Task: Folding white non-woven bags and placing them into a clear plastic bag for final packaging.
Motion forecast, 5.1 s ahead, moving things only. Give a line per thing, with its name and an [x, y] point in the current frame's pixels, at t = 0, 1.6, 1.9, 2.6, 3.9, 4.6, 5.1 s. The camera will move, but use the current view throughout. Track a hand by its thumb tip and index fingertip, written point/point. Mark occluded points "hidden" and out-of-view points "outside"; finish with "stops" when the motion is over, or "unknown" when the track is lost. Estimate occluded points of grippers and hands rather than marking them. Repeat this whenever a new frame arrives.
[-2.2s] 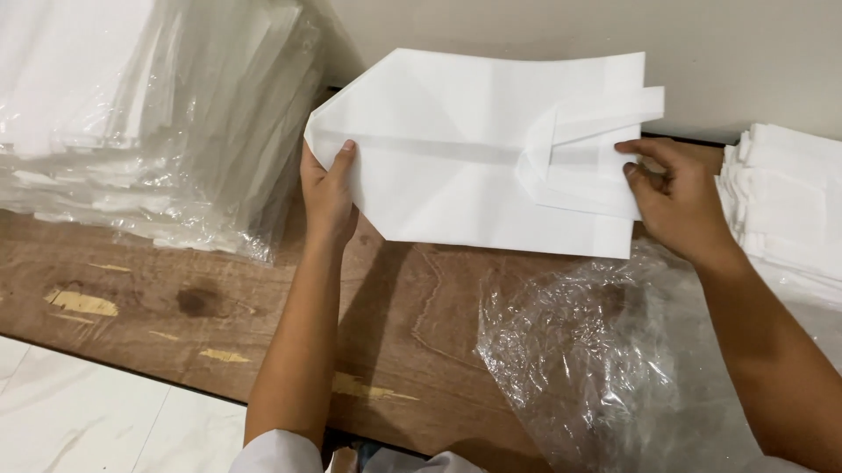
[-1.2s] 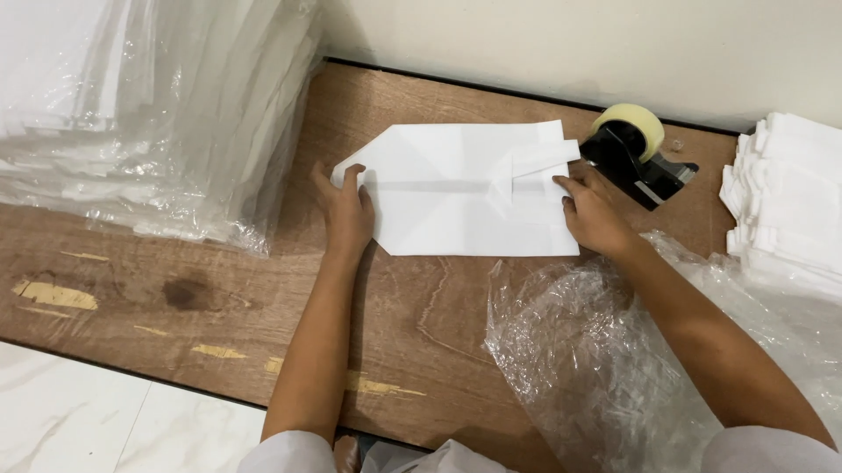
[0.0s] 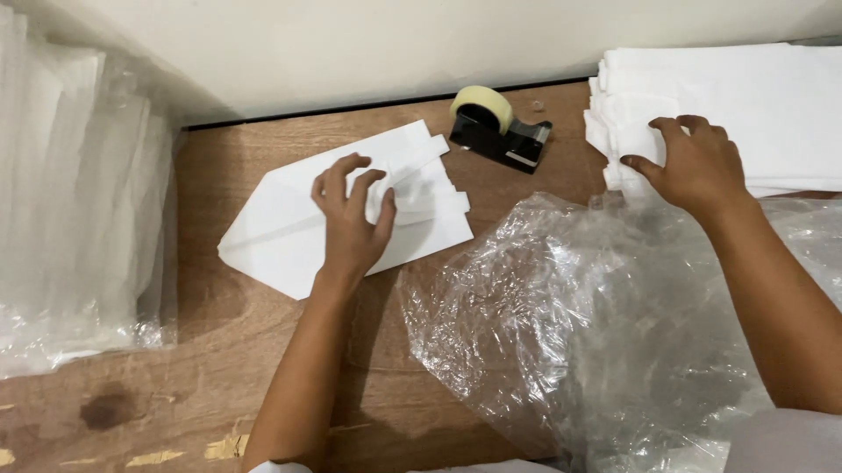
white non-woven bag: [730, 112] [788, 100] [726, 117] [530, 170] [343, 217] stops
left hand: [387, 190]/[381, 177] [520, 209]/[522, 193] [524, 207]/[522, 190] [387, 193]/[375, 180] [250, 260]/[239, 252] [245, 259]/[221, 246] [353, 219]/[344, 209]
right hand: [628, 157]/[656, 126] outside unknown

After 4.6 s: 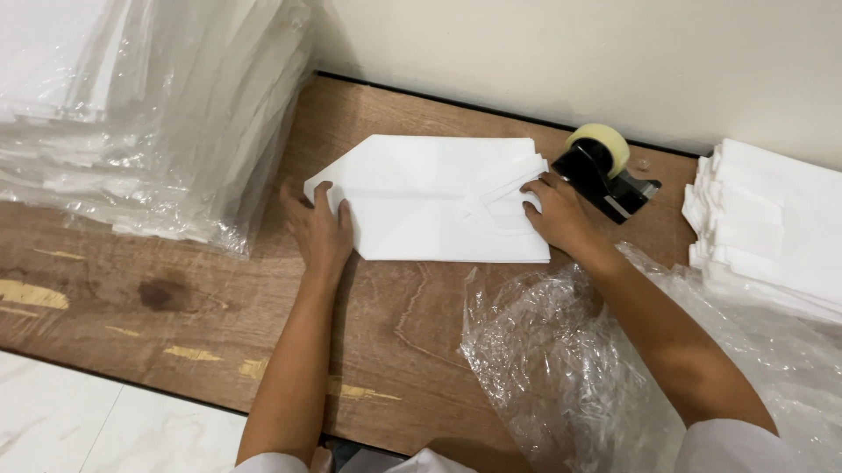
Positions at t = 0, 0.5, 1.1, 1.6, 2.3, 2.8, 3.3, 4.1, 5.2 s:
white non-woven bag: hidden outside outside outside outside outside [799, 314] [625, 343] [454, 170]
left hand: [342, 204]/[327, 184] [474, 200]/[474, 189] [637, 250]/[652, 234] [667, 255]/[669, 236] [649, 279]/[653, 250] [647, 267]/[647, 244] [629, 205]/[684, 222] [508, 174]/[566, 170] [313, 164]/[318, 139]
right hand: [531, 200]/[525, 185] [695, 219]/[693, 203] [765, 271]/[787, 246] [808, 270]/[810, 234] outside unknown

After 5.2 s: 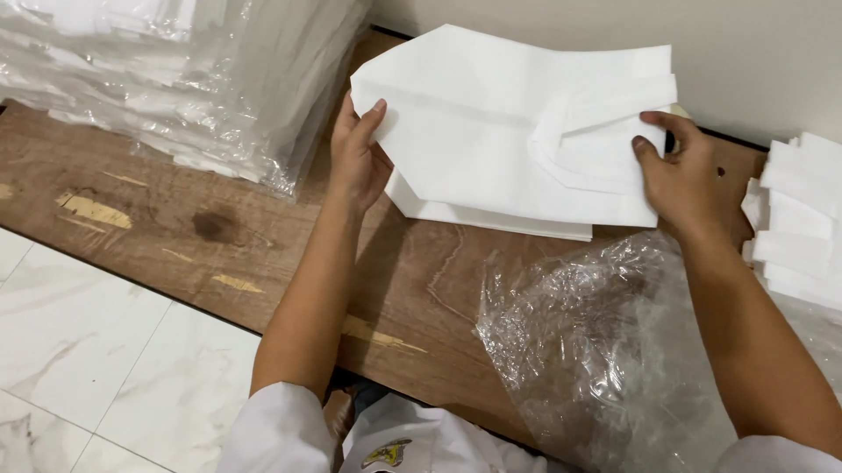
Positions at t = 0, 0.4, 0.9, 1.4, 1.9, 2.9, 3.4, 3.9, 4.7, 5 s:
white non-woven bag: [516, 129] [482, 144] [481, 158] [485, 160] [488, 160] [473, 157] stops
bunch of white non-woven bags: hidden hidden hidden hidden [817, 200] [817, 200] outside outside outside [818, 175]
left hand: [379, 105]/[384, 81] [366, 125]/[353, 99] [366, 140]/[354, 120] [372, 139]/[372, 132] [376, 145]/[377, 138] [725, 233]/[729, 228] [694, 245]/[704, 240] [712, 234]/[714, 223] [705, 212]/[705, 169] [695, 198]/[671, 128]
right hand: [642, 139]/[645, 118] [575, 145]/[583, 124] [557, 164]/[571, 142] [563, 170]/[582, 157] [567, 178]/[583, 162] [785, 273]/[820, 255] [807, 270]/[815, 252] outside outside outside

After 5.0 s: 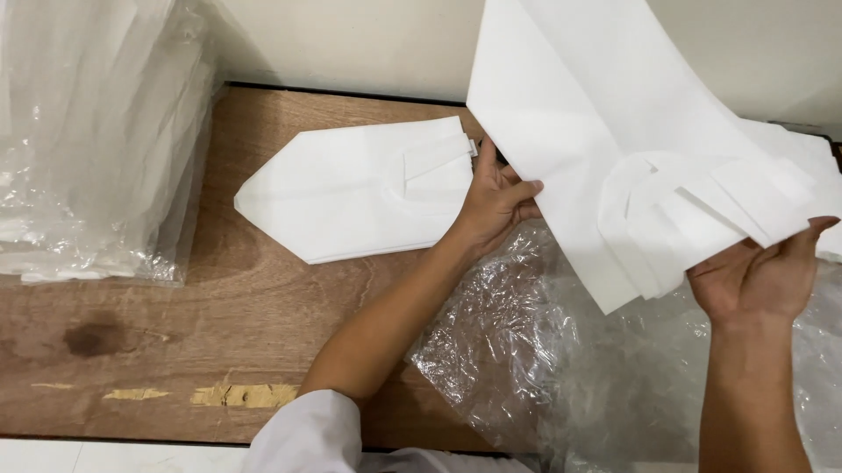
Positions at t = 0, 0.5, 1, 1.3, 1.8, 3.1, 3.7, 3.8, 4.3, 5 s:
bunch of white non-woven bags: [618, 145] [500, 109] [358, 173] [358, 179] [363, 180] [369, 189] stops
white non-woven bag: hidden hidden [703, 169] [703, 169] [703, 169] [703, 169] [703, 169] [703, 169] [739, 180] [794, 83]
left hand: [542, 184]/[509, 126] [383, 155]/[364, 126] [274, 205]/[219, 176] [285, 215]/[276, 203] [291, 221]/[280, 218] [450, 195]/[446, 172] [613, 238]/[618, 213] [618, 237]/[623, 215] [603, 236]/[608, 222] [592, 208]/[585, 192]
right hand: [836, 205]/[773, 157] [610, 164]/[640, 117] [465, 153]/[488, 99] [455, 166]/[456, 157] [454, 174]/[455, 172] [606, 179]/[606, 166] [639, 199]/[668, 180] [633, 205]/[659, 183] [688, 195]/[686, 195] outside

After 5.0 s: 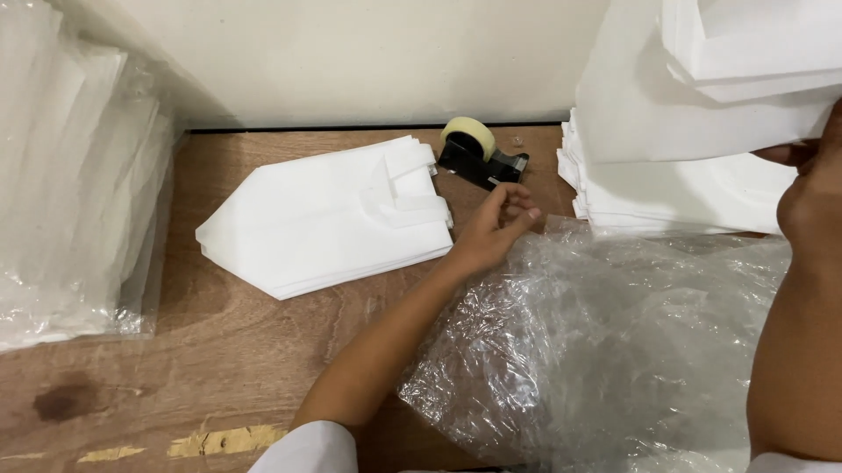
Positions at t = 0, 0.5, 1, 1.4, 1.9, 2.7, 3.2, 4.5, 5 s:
white non-woven bag: [717, 72] [608, 75] [385, 92] [321, 180] [336, 208] [339, 209] [355, 210] stops
left hand: [536, 213]/[531, 198] [437, 166]/[471, 154] [218, 174]/[193, 155] [222, 235]/[201, 225] [253, 253]/[187, 233] [181, 254]/[171, 227] [190, 245]/[187, 231] [202, 236]/[203, 236] [215, 234]/[205, 233]
right hand: outside/[785, 121] [784, 117]/[775, 161] [549, 137]/[558, 135] [433, 215]/[446, 203] [430, 237]/[453, 225] [254, 235]/[253, 220] [222, 259]/[244, 234] [227, 237]/[244, 233] [262, 207]/[269, 217]

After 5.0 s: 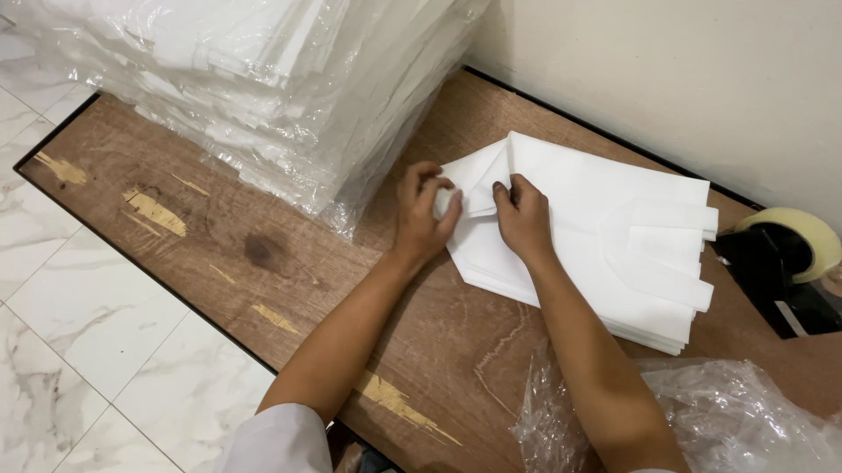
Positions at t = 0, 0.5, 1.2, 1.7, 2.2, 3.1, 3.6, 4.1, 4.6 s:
left hand: [457, 194]/[449, 188] [430, 183]/[431, 171] [473, 206]/[470, 207] [429, 183]/[427, 180] [433, 190]/[426, 182] [437, 186]/[438, 181] [449, 192]/[450, 188] [456, 192]/[451, 185] [467, 202]/[451, 185]
right hand: [502, 186]/[500, 198] [522, 184]/[517, 175] [495, 180]/[488, 190] [527, 187]/[522, 191] [532, 185]/[532, 191] [525, 183]/[519, 190] [528, 175]/[504, 188] [512, 180]/[529, 173] [488, 189]/[512, 164]

